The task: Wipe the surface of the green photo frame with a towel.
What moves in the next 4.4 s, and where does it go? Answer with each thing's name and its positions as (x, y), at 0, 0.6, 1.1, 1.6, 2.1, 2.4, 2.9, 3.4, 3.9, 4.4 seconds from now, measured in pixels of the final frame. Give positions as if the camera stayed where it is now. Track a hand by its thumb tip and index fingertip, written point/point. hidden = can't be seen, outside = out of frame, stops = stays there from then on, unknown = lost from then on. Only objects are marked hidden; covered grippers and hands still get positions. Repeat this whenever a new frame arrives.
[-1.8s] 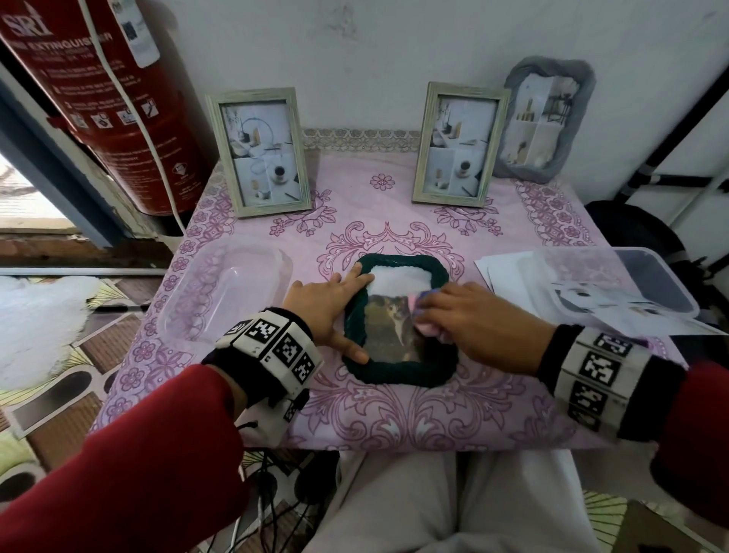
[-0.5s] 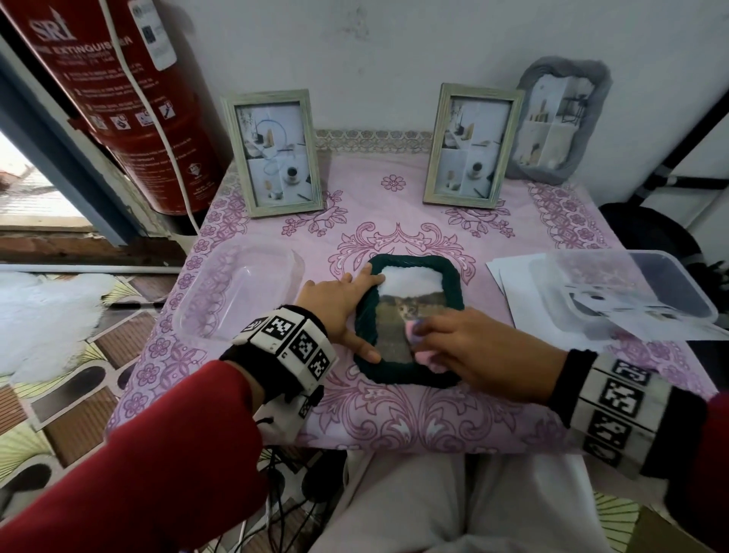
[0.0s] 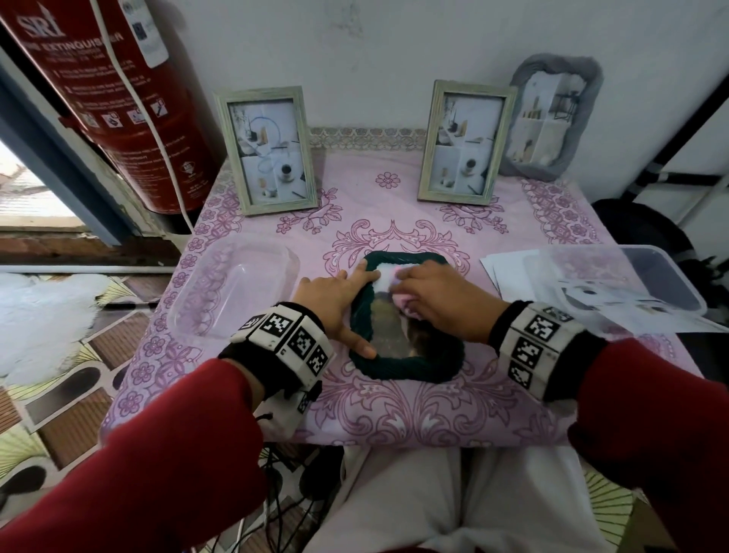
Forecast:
green photo frame: (406, 317) (419, 335) (434, 350) (441, 391) stops
pink and blue towel: (402, 296) (418, 317) (428, 322) (424, 311) (424, 298) (420, 288) (384, 280) (239, 256) (246, 291) (252, 303)
left hand: (371, 359)/(377, 272) (371, 356)/(377, 271) (377, 357)/(382, 277) (401, 294)/(391, 276) (405, 285)/(387, 236) (414, 303)/(391, 224) (372, 285)/(387, 250) (225, 267)/(242, 218) (227, 295)/(252, 259) (251, 288)/(268, 256)
right hand: (406, 301)/(390, 290) (410, 314)/(404, 309) (426, 314)/(451, 279) (432, 305)/(433, 265) (439, 275)/(432, 249) (440, 269)/(432, 237) (436, 266)/(437, 240) (428, 307)/(421, 284) (434, 308)/(422, 285) (435, 310)/(422, 287)

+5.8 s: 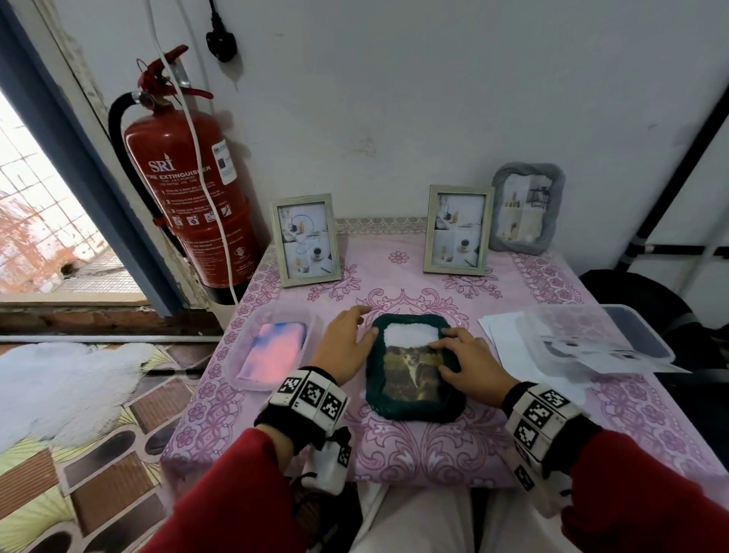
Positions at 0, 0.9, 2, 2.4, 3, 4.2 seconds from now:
green photo frame: (413, 367) (421, 368) (435, 325) (411, 279) (390, 251) (362, 174)
left hand: (374, 326)/(368, 307) (397, 371)/(372, 337) (404, 344)/(387, 292) (382, 313)/(366, 257) (369, 287)/(355, 233) (340, 173)/(333, 155)
right hand: (439, 367)/(429, 344) (446, 370)/(446, 334) (464, 333)/(474, 292) (440, 280)/(453, 254) (428, 251)/(428, 231) (384, 161)/(383, 166)

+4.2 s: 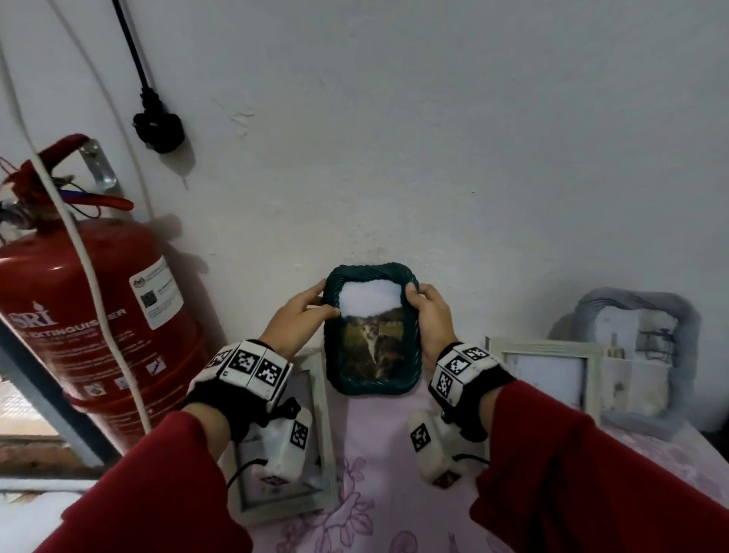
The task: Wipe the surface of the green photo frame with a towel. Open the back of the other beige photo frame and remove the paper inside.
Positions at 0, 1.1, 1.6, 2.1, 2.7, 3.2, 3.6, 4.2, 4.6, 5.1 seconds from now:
green photo frame: (372, 328) (380, 350) (380, 347) stops
beige photo frame: (290, 445) (290, 445) (290, 445) (290, 445) (273, 452) outside outside outside outside outside
printed paper insert: (280, 440) (280, 440) (280, 440) (280, 440) (274, 450) outside outside hidden hidden hidden
left hand: (336, 306)/(327, 274) (335, 336)/(332, 312) (323, 321)/(323, 292) (233, 377)/(213, 339) (219, 441)/(212, 412) (249, 531)/(251, 473) outside/(351, 550) outside outside outside
right hand: (404, 285)/(403, 294) (412, 303)/(413, 304) (410, 308)/(431, 287) (321, 349)/(343, 329) (319, 427)/(327, 393) (394, 514)/(393, 472) outside outside outside outside

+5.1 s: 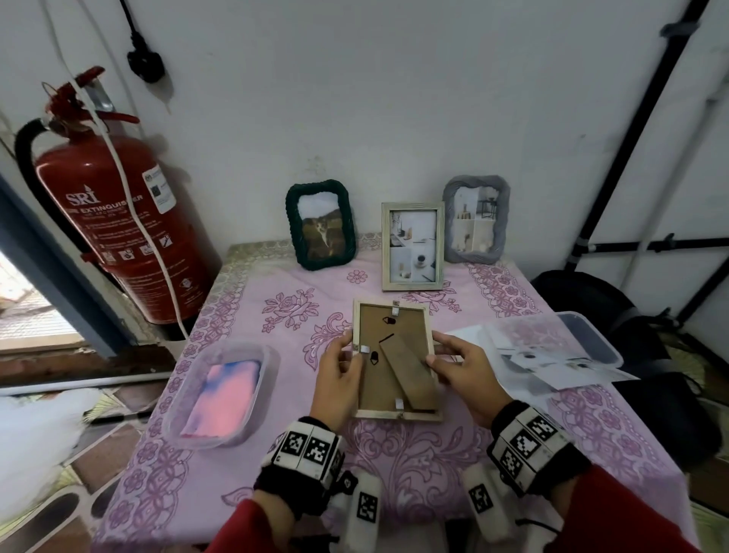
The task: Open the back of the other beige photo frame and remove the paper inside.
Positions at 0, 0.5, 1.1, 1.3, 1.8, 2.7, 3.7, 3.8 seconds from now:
beige photo frame: (395, 360) (397, 379) stops
brown frame backing board: (395, 359) (397, 378) stops
left hand: (360, 351)/(361, 332) (367, 375)/(359, 365) (369, 378)/(352, 358) (371, 380)/(354, 361) (369, 373)/(350, 360) (366, 359)/(351, 356) (370, 366)/(359, 349) (391, 393)/(385, 371)
right hand: (429, 358)/(425, 333) (426, 377)/(426, 346) (425, 378)/(427, 341) (423, 377)/(426, 341) (421, 371)/(428, 345) (424, 360)/(429, 345) (416, 346)/(421, 329) (403, 336)/(404, 323)

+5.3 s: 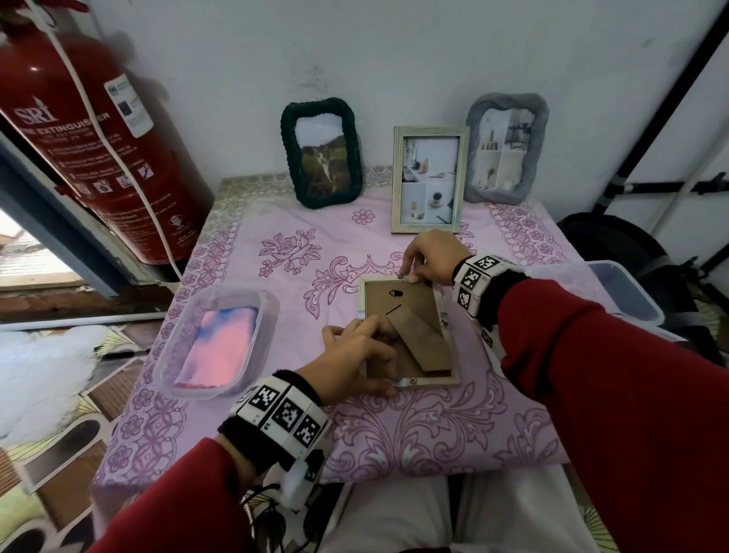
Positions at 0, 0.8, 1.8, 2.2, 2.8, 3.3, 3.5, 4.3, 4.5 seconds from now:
brown frame backing board: (408, 331) (408, 338) (374, 326) (337, 326) (321, 341) (323, 332) stops
left hand: (398, 394)/(390, 384) (378, 338)/(376, 318) (346, 332)/(342, 303) (307, 330)/(298, 299) (292, 346)/(285, 313) (359, 330)/(359, 296) (395, 362)/(382, 289) (400, 373)/(389, 292) (399, 371)/(397, 302)
right hand: (412, 283)/(403, 274) (409, 297)/(408, 289) (428, 316)/(434, 287) (439, 331)/(445, 298) stops

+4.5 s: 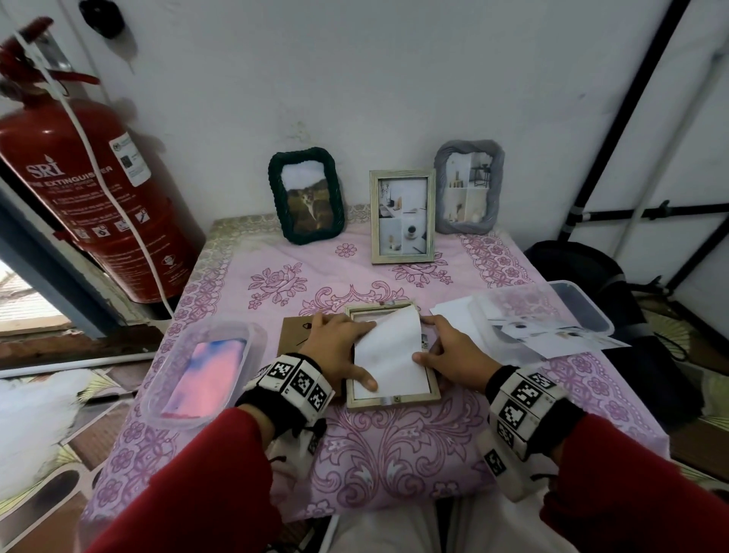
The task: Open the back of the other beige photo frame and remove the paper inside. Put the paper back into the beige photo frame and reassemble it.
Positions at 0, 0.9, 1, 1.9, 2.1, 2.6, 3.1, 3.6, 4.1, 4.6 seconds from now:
beige photo frame: (391, 356) (424, 352) stops
printed paper insert: (391, 352) (386, 329) (389, 325) (474, 337) (487, 343) (495, 359) (499, 364) stops
printed paper sheet: (571, 341) (571, 341) (571, 341) hidden hidden hidden (579, 350) (573, 302) (513, 255) (423, 274)
clear plastic container: (541, 315) (541, 315) (541, 315) (571, 312) (586, 313) (637, 325) stops
left hand: (382, 391)/(378, 327) (359, 330)/(352, 299) (363, 323)/(354, 293) (450, 335)/(432, 309) (471, 342)/(448, 316) (470, 333)/(470, 304) (533, 364)/(540, 333) (525, 305)/(526, 308) (474, 261)/(474, 250) (388, 269)/(383, 233)
right hand: (415, 353)/(419, 320) (420, 339)/(419, 316) (443, 322)/(437, 302) (512, 319)/(512, 317) (502, 330)/(503, 324) (487, 337)/(495, 312) (569, 380)/(553, 330) (597, 294)/(600, 273) (549, 265)/(557, 255) (452, 280)/(465, 232)

